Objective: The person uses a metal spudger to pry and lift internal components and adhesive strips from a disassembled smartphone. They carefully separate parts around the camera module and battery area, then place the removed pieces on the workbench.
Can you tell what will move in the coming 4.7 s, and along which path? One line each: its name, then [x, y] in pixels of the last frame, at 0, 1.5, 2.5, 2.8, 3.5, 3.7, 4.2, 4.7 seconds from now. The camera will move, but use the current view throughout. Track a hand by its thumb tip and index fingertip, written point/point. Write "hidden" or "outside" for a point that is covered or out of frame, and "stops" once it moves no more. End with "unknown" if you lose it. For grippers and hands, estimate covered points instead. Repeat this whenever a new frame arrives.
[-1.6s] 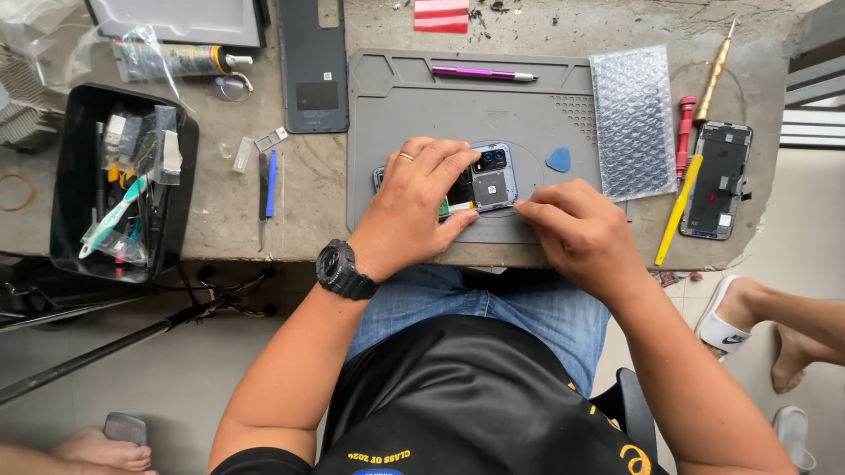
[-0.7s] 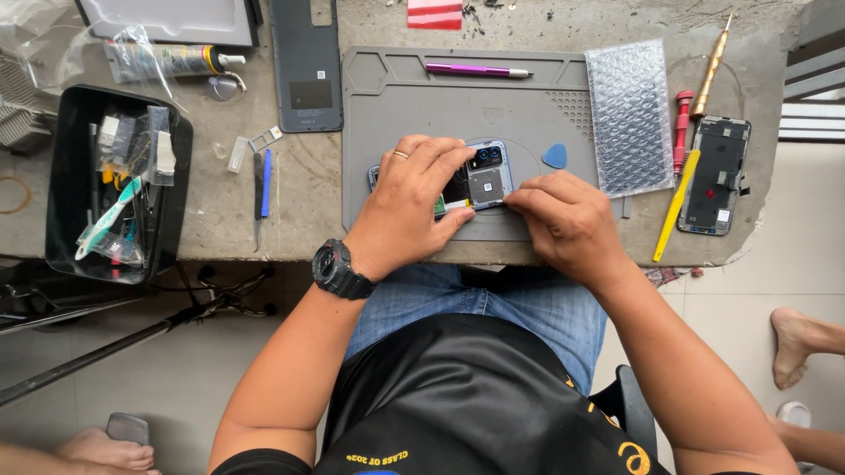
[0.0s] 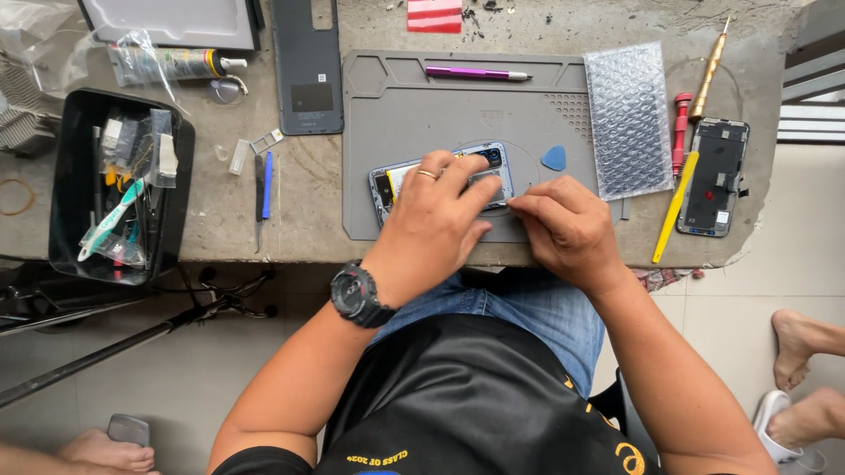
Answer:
thin metal spudger: [506, 203] [509, 202] [507, 207] [510, 206] [564, 201] [570, 188] [547, 203] [481, 203]
left hand: [483, 227]/[496, 184] [497, 198]/[488, 201] [497, 199]/[494, 204] [498, 200]/[500, 199] [466, 152]/[474, 153] [497, 60]/[463, 102] [492, 52]/[470, 73] [389, 185]/[390, 164]
right hand: [520, 200]/[512, 206] [527, 206]/[519, 207] [523, 206]/[515, 210] [523, 205]/[519, 206] [571, 201]/[559, 195] [575, 189]/[570, 184] [548, 208]/[544, 193] [499, 201]/[493, 204]

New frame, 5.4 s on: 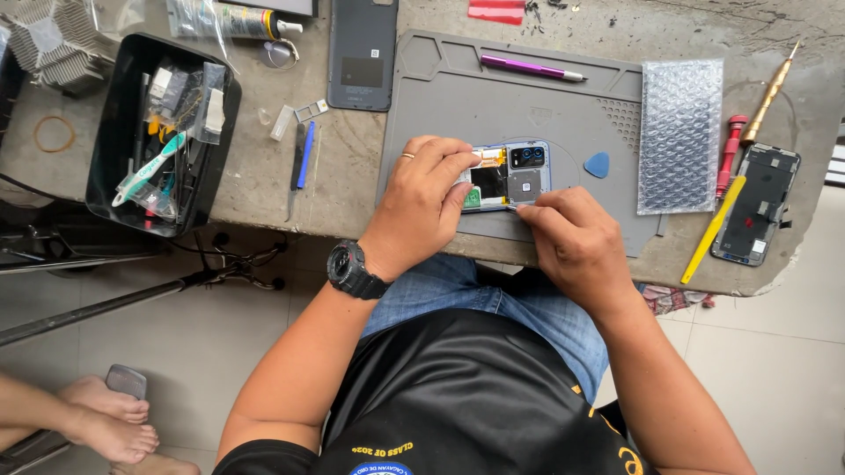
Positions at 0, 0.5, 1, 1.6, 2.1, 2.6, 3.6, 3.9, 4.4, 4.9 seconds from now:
thin metal spudger: [514, 208] [518, 213] [552, 217] [606, 195] [538, 205] [509, 147] hidden hidden hidden hidden
left hand: [467, 179]/[478, 161] [481, 190]/[479, 163] [545, 206]/[540, 198] [601, 35]/outside [421, 166]/[429, 153] [480, 203]/[457, 146] stops
right hand: [536, 208]/[523, 214] [534, 208]/[525, 213] [552, 214]/[545, 207] [602, 197]/[602, 181] [535, 206]/[530, 192] [530, 144]/[519, 147] [532, 144]/[521, 148] [524, 146]/[517, 150] stops

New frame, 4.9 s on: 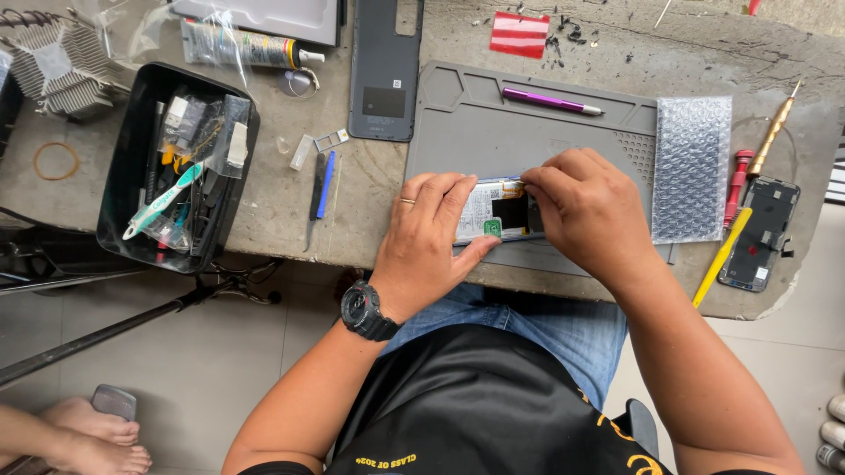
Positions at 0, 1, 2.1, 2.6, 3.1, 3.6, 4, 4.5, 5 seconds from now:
thin metal spudger: hidden [514, 178] [627, 177] [510, 242] [472, 233] [474, 232] [460, 202] [457, 200] [464, 204]
left hand: [497, 239]/[470, 180] [498, 240]/[472, 181] [621, 40]/[566, 64] [458, 145]/[466, 130] [434, 196]/[444, 171] [435, 197]/[445, 172] [462, 227]/[447, 174] stops
right hand: [535, 179]/[530, 180] [531, 174]/[526, 177] [632, 185]/[628, 175] [518, 245]/[512, 238] [486, 237]/[484, 234] [487, 235]/[482, 233] [473, 202]/[469, 202] [472, 197]/[465, 199] [479, 201]/[472, 202]

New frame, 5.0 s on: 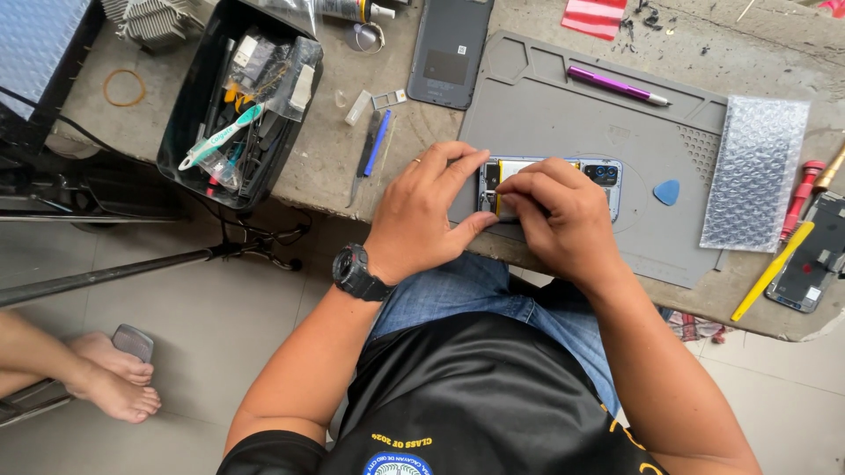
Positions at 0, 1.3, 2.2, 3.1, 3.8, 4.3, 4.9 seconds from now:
thin metal spudger: [495, 193] [484, 178] [484, 178] [585, 188] [550, 203] hidden hidden
left hand: [493, 216]/[487, 154] [470, 190]/[468, 190] [471, 190]/[470, 185] [536, 162]/[530, 180] [518, 122]/[530, 104] [491, 221]/[501, 152] [486, 217]/[501, 154]
right hand: [510, 191]/[503, 190] [498, 172]/[498, 175] [493, 172]/[497, 176] [597, 189]/[588, 187] [563, 213]/[555, 201] [536, 211]/[528, 213] [526, 211]/[522, 215]

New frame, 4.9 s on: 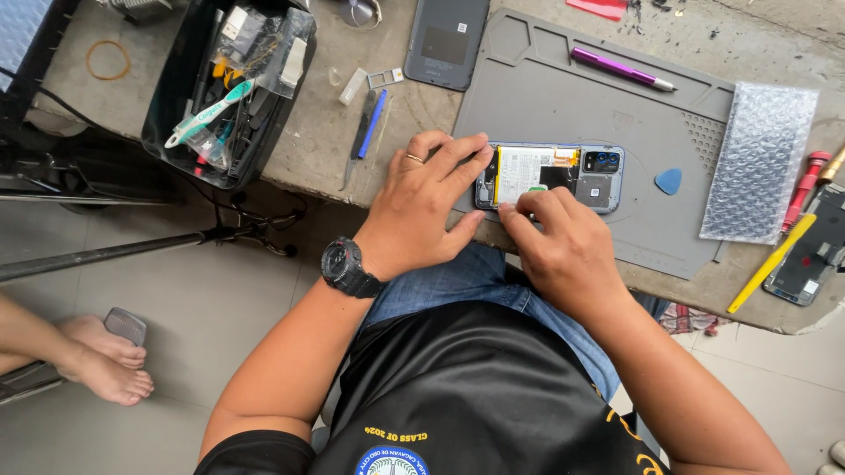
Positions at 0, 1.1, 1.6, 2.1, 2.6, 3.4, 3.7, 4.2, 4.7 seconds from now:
thin metal spudger: hidden [480, 210] [485, 205] [488, 202] [486, 200] [476, 205] [476, 205] [476, 204] [499, 204]
opened blue smartphone with exposed battery: [548, 178] [552, 172] [546, 165] [549, 165] [550, 168] [543, 171] [541, 172] [538, 172] [533, 170]
left hand: [474, 218]/[490, 153] [471, 213]/[473, 155] [458, 208]/[472, 150] [462, 207]/[475, 147] [464, 207]/[477, 148] [467, 207]/[478, 148] [466, 207]/[478, 149] [459, 201]/[467, 184] [467, 193]/[461, 198]
right hand: [515, 213]/[511, 217] [502, 203]/[491, 212] [502, 205]/[494, 208] [509, 201]/[496, 204] [518, 205]/[493, 202] [496, 200]/[484, 202] [496, 199]/[483, 201] [492, 204]/[484, 202] [509, 205]/[510, 195]

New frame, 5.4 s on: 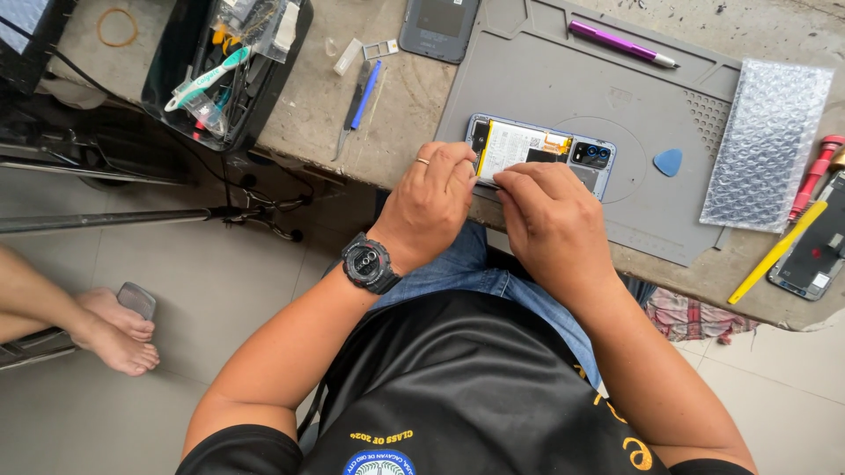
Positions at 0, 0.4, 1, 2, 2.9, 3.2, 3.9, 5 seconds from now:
left hand: [472, 174]/[468, 166] [465, 169]/[463, 169] [460, 174]/[458, 178] [472, 168]/[470, 170] [468, 175]/[461, 183] [466, 174]/[458, 183] [465, 174]/[458, 183] [464, 173]/[464, 178]

